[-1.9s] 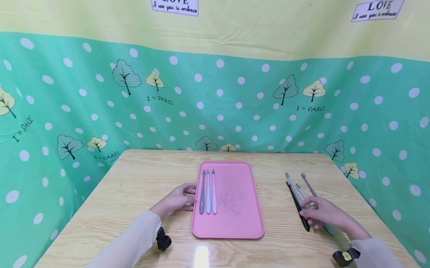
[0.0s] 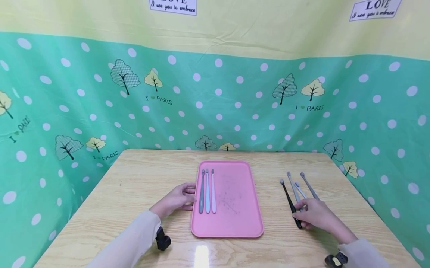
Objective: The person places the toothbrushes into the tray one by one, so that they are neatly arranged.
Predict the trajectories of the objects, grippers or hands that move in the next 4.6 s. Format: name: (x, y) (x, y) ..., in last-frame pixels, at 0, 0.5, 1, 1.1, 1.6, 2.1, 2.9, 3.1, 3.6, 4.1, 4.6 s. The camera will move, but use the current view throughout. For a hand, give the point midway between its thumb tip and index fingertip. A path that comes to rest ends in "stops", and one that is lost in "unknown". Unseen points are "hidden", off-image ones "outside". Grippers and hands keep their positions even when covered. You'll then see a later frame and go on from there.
black toothbrush: (290, 203) (289, 204) (281, 201) (280, 200) (265, 193) (246, 191) (228, 191) (224, 191) (220, 191) stops
right hand: (294, 214) (290, 215) (283, 212) (281, 211) (265, 204) (247, 203) (226, 203) (223, 203) (218, 204) stops

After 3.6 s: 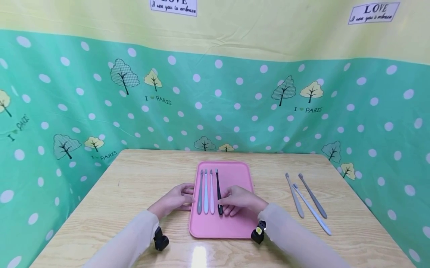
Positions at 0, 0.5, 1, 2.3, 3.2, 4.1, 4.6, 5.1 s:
right hand: (217, 204) (216, 203) (215, 203) (215, 201) (220, 199) (242, 197) (263, 195) (287, 200)

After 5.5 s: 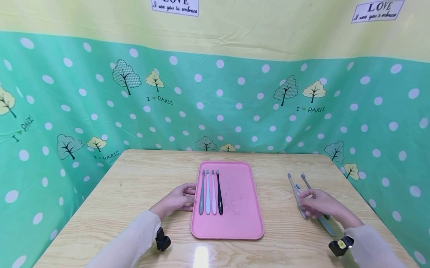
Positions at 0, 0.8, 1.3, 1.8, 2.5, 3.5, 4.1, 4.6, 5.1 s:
light gray toothbrush: (296, 195) (296, 196) (294, 195) (292, 195) (279, 192) (250, 188) (237, 189) (228, 188) (226, 191)
right hand: (300, 201) (301, 206) (298, 207) (296, 208) (283, 204) (251, 200) (237, 202) (227, 203) (224, 206)

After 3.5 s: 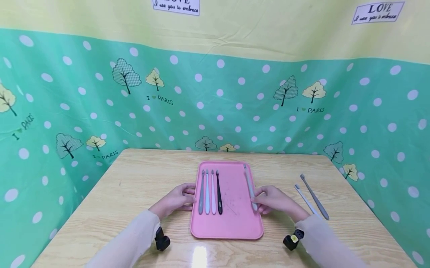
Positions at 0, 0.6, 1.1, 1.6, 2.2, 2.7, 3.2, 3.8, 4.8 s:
light gray toothbrush: (250, 188) (237, 189) (228, 188) (225, 191) stops
right hand: (251, 200) (237, 202) (227, 203) (223, 206) (223, 205) (224, 201) (224, 200) (224, 199) (244, 201)

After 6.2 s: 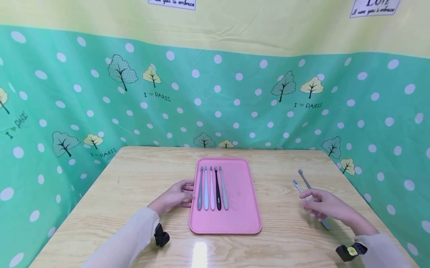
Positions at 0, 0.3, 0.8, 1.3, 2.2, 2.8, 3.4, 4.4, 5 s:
pale blue toothbrush: (310, 203) (310, 203) (310, 203) (311, 205) (310, 205) (299, 197) (278, 193) (249, 187) (235, 187)
right hand: (302, 203) (313, 207) (322, 218) (322, 221) (319, 223) (307, 214) (284, 211) (251, 206) (236, 203)

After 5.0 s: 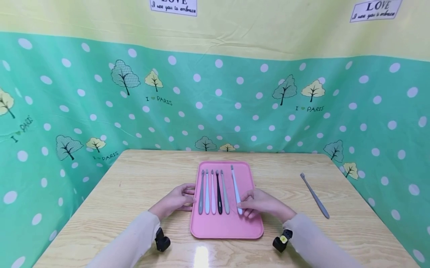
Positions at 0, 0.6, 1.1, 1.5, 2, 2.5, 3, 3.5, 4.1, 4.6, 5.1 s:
right hand: (237, 206) (231, 207) (230, 206) (230, 206) (230, 203) (230, 203) (236, 198) (254, 195) (283, 196) (301, 196) (315, 198)

